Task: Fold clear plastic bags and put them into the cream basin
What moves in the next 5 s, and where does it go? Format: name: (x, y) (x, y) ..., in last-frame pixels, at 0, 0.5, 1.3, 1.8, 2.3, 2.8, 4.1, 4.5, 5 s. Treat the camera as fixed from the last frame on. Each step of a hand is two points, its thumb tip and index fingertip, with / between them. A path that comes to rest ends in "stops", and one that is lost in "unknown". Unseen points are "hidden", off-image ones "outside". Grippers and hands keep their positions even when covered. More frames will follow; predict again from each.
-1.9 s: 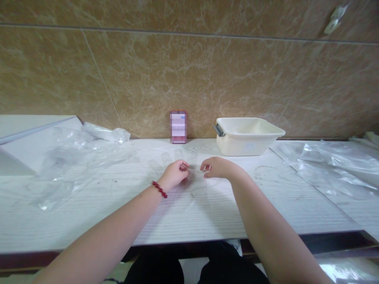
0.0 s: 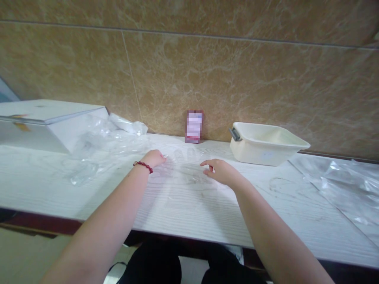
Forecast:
clear plastic bag: (185, 172) (178, 169) (182, 176) (183, 176) (184, 177) (184, 177) (187, 171) (194, 161) (195, 160)
left hand: (166, 160)/(163, 163) (173, 155)/(172, 156) (170, 164)/(173, 162) (173, 169)/(178, 163) (174, 169)/(177, 162) (173, 170)/(176, 163) (180, 155)/(182, 160) (180, 159)/(183, 162) (183, 155)/(182, 156)
right hand: (205, 172)/(201, 166) (185, 165)/(182, 158) (189, 163)/(185, 164) (195, 163)/(189, 164) (193, 163)/(188, 162) (189, 165)/(189, 162) (205, 193)/(201, 193) (204, 150)/(203, 153) (206, 164)/(207, 163)

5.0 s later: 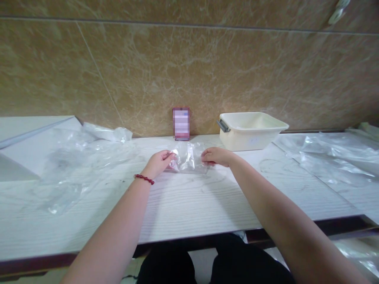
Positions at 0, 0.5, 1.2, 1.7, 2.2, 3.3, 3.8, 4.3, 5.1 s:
left hand: (177, 155)/(176, 157) (174, 158)/(170, 162) (171, 155)/(170, 155) (171, 156)/(169, 153) (172, 155)/(171, 152) (174, 162)/(172, 155) (173, 168)/(175, 161) (185, 162)/(189, 154) (183, 167)/(176, 154)
right hand: (201, 159)/(201, 159) (201, 158)/(204, 160) (203, 155)/(204, 153) (204, 151)/(204, 147) (202, 153)/(202, 148) (205, 147)/(204, 147) (203, 149)/(202, 147) (189, 158)/(185, 154) (191, 159)/(194, 148)

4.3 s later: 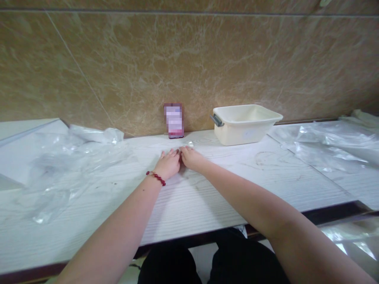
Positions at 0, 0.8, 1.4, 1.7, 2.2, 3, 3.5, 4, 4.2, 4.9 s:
clear plastic bag: (182, 155) (181, 158) (184, 159) (185, 160) (184, 160) (180, 163) (183, 155) (186, 157) (184, 153) (180, 148)
left hand: (179, 160)/(183, 151) (177, 165)/(169, 152) (190, 172)/(185, 158) (192, 174)/(187, 160) (183, 165)/(186, 159) (172, 154)/(177, 148) (172, 156)/(176, 149) (166, 149)/(173, 140) (163, 144)/(177, 146) (169, 150)/(172, 145)
right hand: (183, 155)/(179, 151) (185, 156)/(188, 145) (200, 163)/(200, 163) (200, 163)/(199, 163) (193, 156)/(192, 155) (192, 153)/(192, 155) (194, 148)/(192, 147) (195, 149)/(200, 147) (196, 145)/(202, 146) (192, 147)/(193, 145)

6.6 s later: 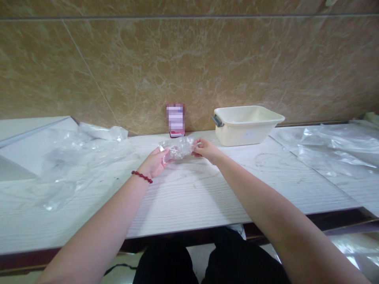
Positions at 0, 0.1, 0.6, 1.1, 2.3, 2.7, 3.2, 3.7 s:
clear plastic bag: (178, 148) (178, 148) (181, 151) (181, 154) (177, 150) (178, 151) (182, 148) (187, 146)
left hand: (170, 151)/(173, 146) (170, 151)/(172, 146) (173, 153)/(175, 148) (168, 146)/(170, 149) (160, 142)/(163, 147) (161, 143)/(165, 146) (170, 147)/(171, 145) (177, 152)/(178, 146)
right hand: (192, 148)/(193, 144) (192, 148)/(194, 139) (197, 138)/(194, 142) (192, 142)/(192, 147) (192, 138)/(186, 146) (186, 146)/(187, 146) (190, 142)/(189, 142) (192, 143)/(193, 141)

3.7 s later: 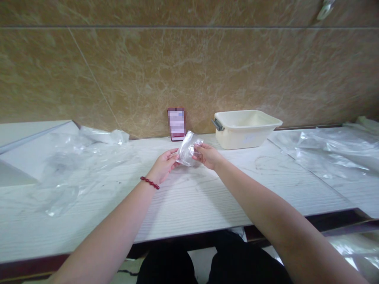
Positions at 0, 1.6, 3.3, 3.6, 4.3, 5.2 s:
clear plastic bag: (189, 150) (232, 121) hidden (228, 125) (230, 120) (234, 124)
left hand: (180, 155)/(180, 150) (182, 159)/(182, 155) (182, 160)/(183, 158) (181, 160)/(183, 157) (178, 159)/(180, 156) (136, 147)/(138, 143)
right hand: (194, 147)/(195, 145) (230, 120)/(230, 121) (227, 119)/(231, 121) (230, 123)/(228, 123) (230, 116)/(234, 118) (201, 155)/(197, 155)

